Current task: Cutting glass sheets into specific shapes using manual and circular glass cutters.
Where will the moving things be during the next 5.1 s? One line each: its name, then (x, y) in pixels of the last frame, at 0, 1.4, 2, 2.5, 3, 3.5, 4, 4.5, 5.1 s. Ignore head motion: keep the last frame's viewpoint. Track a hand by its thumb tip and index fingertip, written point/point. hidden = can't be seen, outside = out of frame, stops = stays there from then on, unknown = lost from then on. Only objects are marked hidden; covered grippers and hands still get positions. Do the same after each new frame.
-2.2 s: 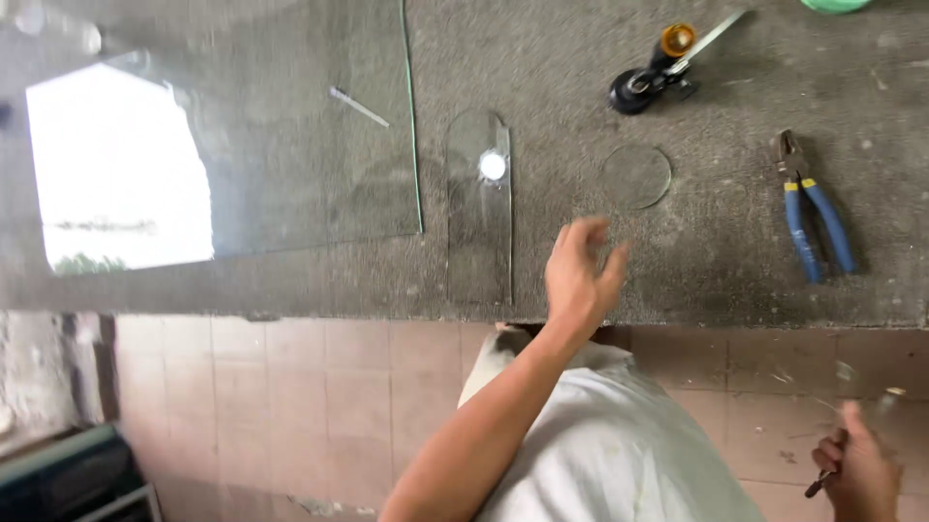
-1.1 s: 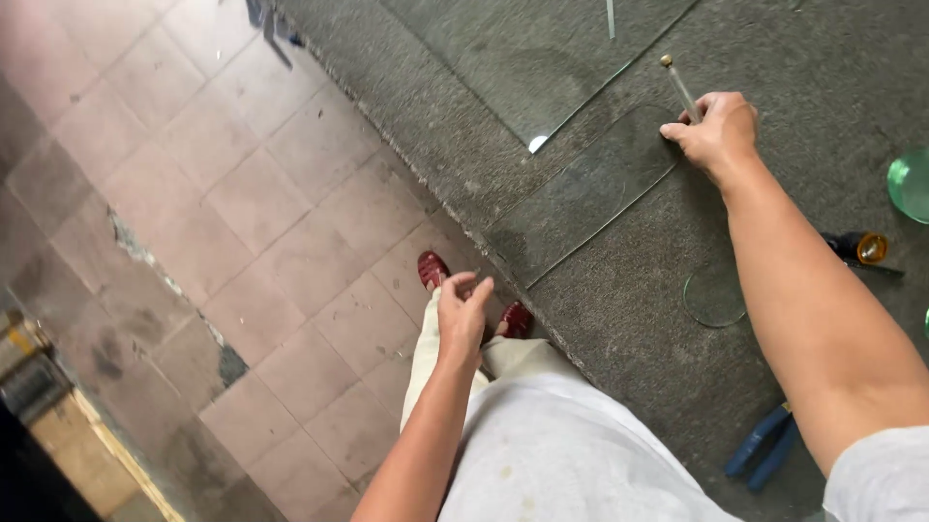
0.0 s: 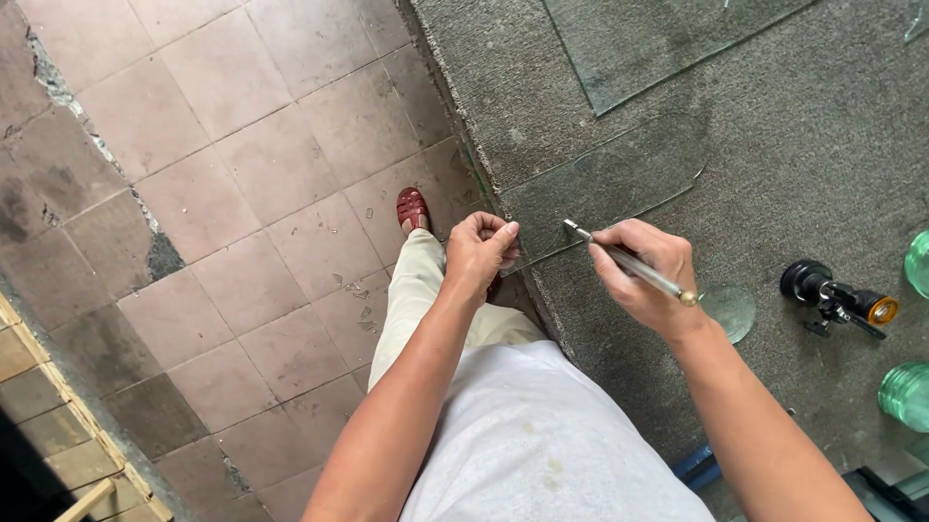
pen-style glass cutter with brass end: (633, 264) (602, 220) (595, 231) (598, 242) (676, 248) (720, 462) (647, 435) (624, 404) (620, 427)
glass strip with rounded end: (602, 191) (594, 198) (594, 201) (565, 214) (604, 187) stops
small clear glass piece: hidden hidden hidden hidden (494, 256) (650, 297) (641, 307) (642, 310) (658, 322)
left hand: (516, 223)/(509, 230) (513, 227)/(511, 235) (512, 226)/(511, 234) (491, 234)/(490, 240) (491, 251)/(494, 249) (639, 306)/(634, 298) (615, 282)/(622, 258) (619, 303)/(667, 267) (644, 300)/(671, 276)
right hand: (589, 242)/(594, 242) (563, 200)/(576, 209) (559, 205)/(572, 219) (621, 237)/(596, 184) (653, 237)/(639, 206) (711, 421)/(695, 424) (653, 397)/(656, 399) (636, 369)/(638, 378) (626, 397)/(624, 406)

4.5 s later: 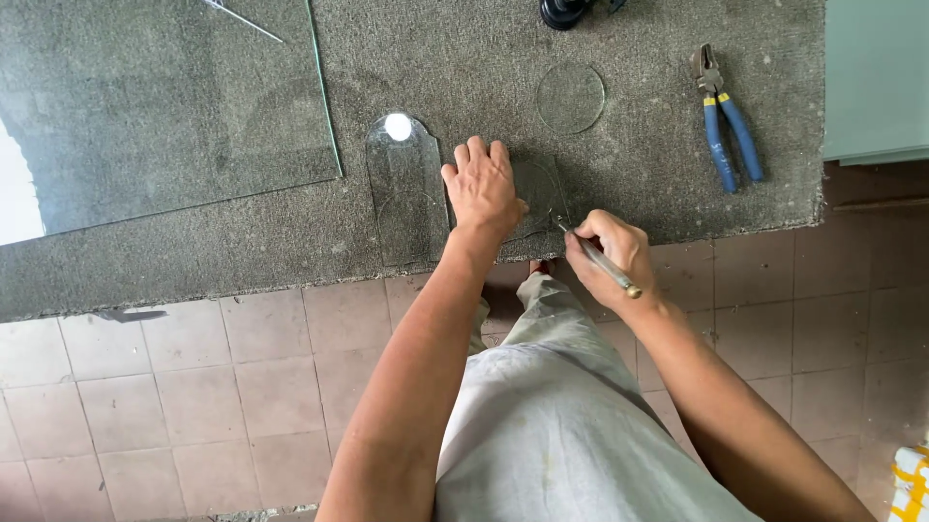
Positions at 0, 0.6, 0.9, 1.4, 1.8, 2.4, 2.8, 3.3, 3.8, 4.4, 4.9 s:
pen-style glass cutter with brass end: (599, 260) (617, 274) (694, 322) (772, 360) (777, 354) (785, 345) (787, 283) (661, 119) (478, 91) (402, 144) (462, 193)
glass strip with rounded end: (405, 191) (405, 191) (405, 191) (405, 191) (405, 191) (405, 191) (405, 191) (405, 191) (405, 191) (423, 221) (415, 229)
small clear glass piece: (531, 196) (542, 191) (595, 221) (727, 288) (736, 293) (750, 302) (711, 273) (608, 119) hidden hidden hidden
left hand: (522, 210)/(499, 161) (519, 195)/(506, 164) (574, 212)/(570, 204) (712, 274)/(712, 270) (762, 274)/(753, 261) (757, 295)/(751, 291) (693, 258)/(682, 249) (460, 292)/(451, 288) (447, 304)/(442, 307) (426, 270)/(430, 279) (416, 273)/(422, 282)
right hand: (572, 235)/(580, 237) (591, 257)/(599, 262) (696, 314)/(687, 327) (783, 365)/(772, 370) (841, 379)/(824, 368) (925, 319)/(890, 314) (747, 276)/(736, 285) (633, 124)/(638, 133) (486, 125)/(485, 110) (413, 163)/(422, 149) (434, 225)/(434, 223)

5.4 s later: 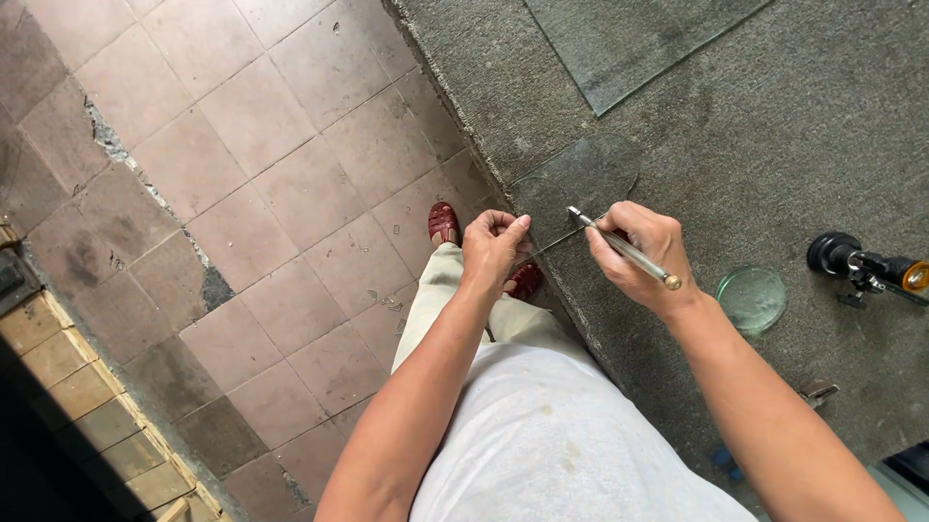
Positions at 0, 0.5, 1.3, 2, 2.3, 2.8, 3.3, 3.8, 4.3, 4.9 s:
pen-style glass cutter with brass end: (624, 249) (626, 248) (602, 207) (593, 222) (594, 238) (596, 231) (595, 184) (861, 287) (682, 384) (663, 341)
glass strip with rounded end: (573, 196) (572, 199) (564, 205) (559, 210) (550, 214) (567, 193) (576, 197) (723, 187) stops
small clear glass piece: hidden hidden hidden hidden hidden (491, 244) (485, 242) (628, 221) (632, 244) (632, 244)
left hand: (528, 217)/(519, 225) (527, 217)/(519, 225) (518, 223)/(511, 232) (516, 219)/(514, 226) (504, 229)/(504, 232) (476, 237)/(478, 238) (480, 261)/(474, 248) (617, 239)/(616, 235) (580, 197)/(574, 169) (606, 223)/(626, 195)
right hand: (590, 229)/(602, 234) (590, 225)/(606, 235) (563, 185)/(578, 197) (559, 194)/(571, 209) (598, 225)/(568, 182) (610, 225)/(577, 195) (568, 217)/(607, 192) (825, 260)/(790, 275) (682, 345)/(680, 349) (663, 305)/(662, 314)

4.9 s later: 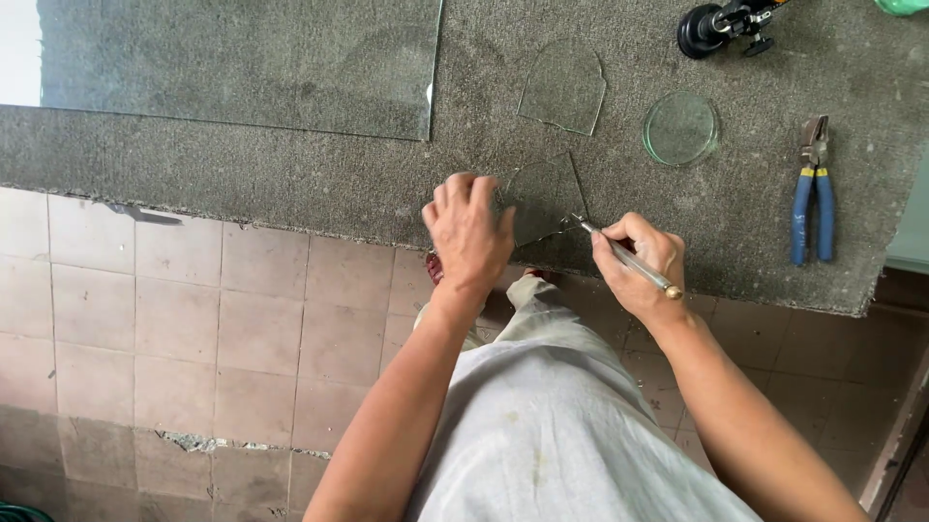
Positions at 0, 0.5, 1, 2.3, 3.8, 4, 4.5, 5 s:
pen-style glass cutter with brass end: (629, 258) (620, 264) (686, 317) (780, 494) (813, 511) (794, 498) (740, 426) (740, 201)
small clear glass piece: (543, 200) (551, 197) (564, 211) (756, 432) (833, 467) (850, 465) (746, 421) (731, 164)
left hand: (508, 213)/(497, 186) (536, 207)/(521, 165) (539, 209)/(532, 191) (735, 418)/(725, 406) (807, 440)/(798, 431) (816, 436)/(810, 416) (734, 401)/(728, 381) (548, 96)/(541, 65)
right hand: (602, 233)/(609, 240) (596, 235)/(606, 243) (652, 289)/(651, 308) (798, 516)/(787, 506) outside (806, 516)/(796, 508) (734, 412)/(723, 412) (725, 172)/(724, 185)

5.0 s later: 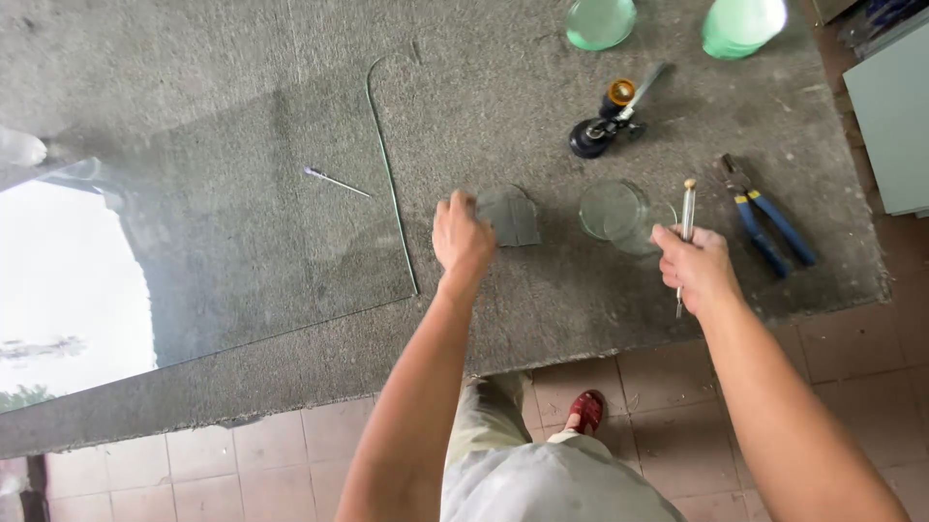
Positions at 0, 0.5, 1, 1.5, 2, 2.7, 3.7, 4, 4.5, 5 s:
pen-style glass cutter with brass end: (685, 244) (685, 272) (706, 362) (849, 467) (880, 497) outside (673, 209) stops
blue-handled pliers: (759, 212) (759, 212) (759, 212) (759, 212) (759, 212) (759, 212) (759, 212) (757, 212) (653, 436) (596, 414)
glass strip with rounded end: (508, 218) (514, 222) (607, 297) (817, 382) (881, 408) (861, 403) (555, 332) (552, 333) (575, 330) (578, 330)
small clear glass piece: (647, 226) (622, 202) hidden hidden hidden hidden hidden hidden hidden hidden
left hand: (491, 224)/(475, 206) (507, 221)/(479, 200) (592, 309)/(576, 309) (803, 387)/(782, 377) (864, 419)/(843, 408) (864, 406)/(857, 394) (554, 335)/(546, 327) (556, 336)/(550, 327) (571, 326)/(574, 292) (574, 329)/(565, 293)
right hand: (654, 229)/(660, 239) (651, 265)/(642, 272) (722, 373)/(709, 375) (908, 506)/(888, 499) outside outside (731, 241)/(753, 225) (762, 262)/(777, 250) (643, 463)/(636, 466) (597, 447)/(592, 440)

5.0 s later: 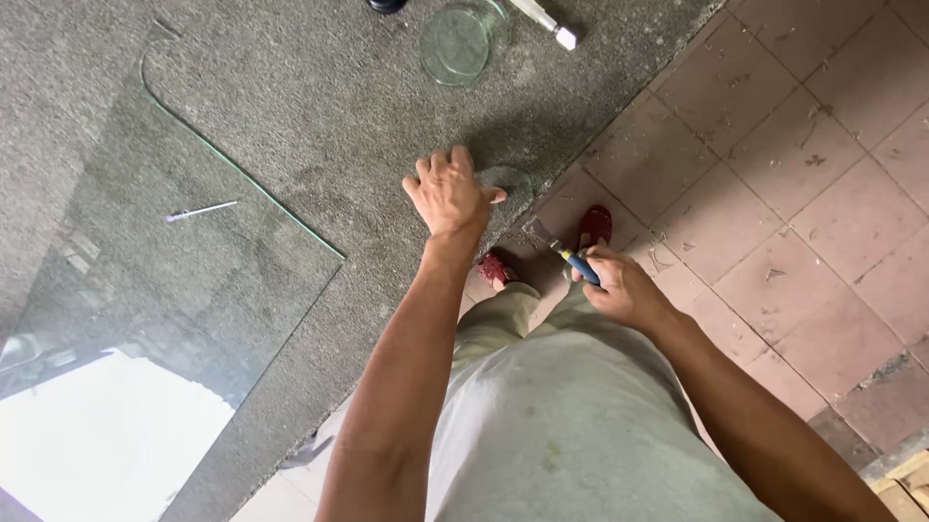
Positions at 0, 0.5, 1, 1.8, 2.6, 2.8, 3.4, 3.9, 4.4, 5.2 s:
pen-style glass cutter with brass end: (534, 12) (534, 12) (534, 12) (534, 12) outside outside outside stops
blue-handled pliers: (570, 258) (571, 257) (581, 258) (648, 145) outside stops
glass strip with rounded end: (505, 194) (505, 193) (503, 196) (449, 148) hidden hidden hidden hidden hidden hidden
round clear glass disc: (456, 45) (456, 45) (456, 45) (456, 45) (455, 22) (461, 19) (454, 36) (451, 34) (459, 28) outside
left hand: (500, 196)/(467, 169) (499, 196)/(463, 165) (498, 198)/(461, 166) (458, 162)/(441, 152) (495, 25)/(399, 0) (505, 25)/outside (486, 49)/(418, 13) outside/(428, 16) outside/(447, 17) outside
right hand: (589, 286)/(582, 283) (589, 283)/(588, 282) (597, 291)/(594, 284) (653, 190)/(655, 178) (538, 27)/outside (549, 13)/outside (518, 33)/(514, 20) (470, 54)/outside (467, 82)/outside outside

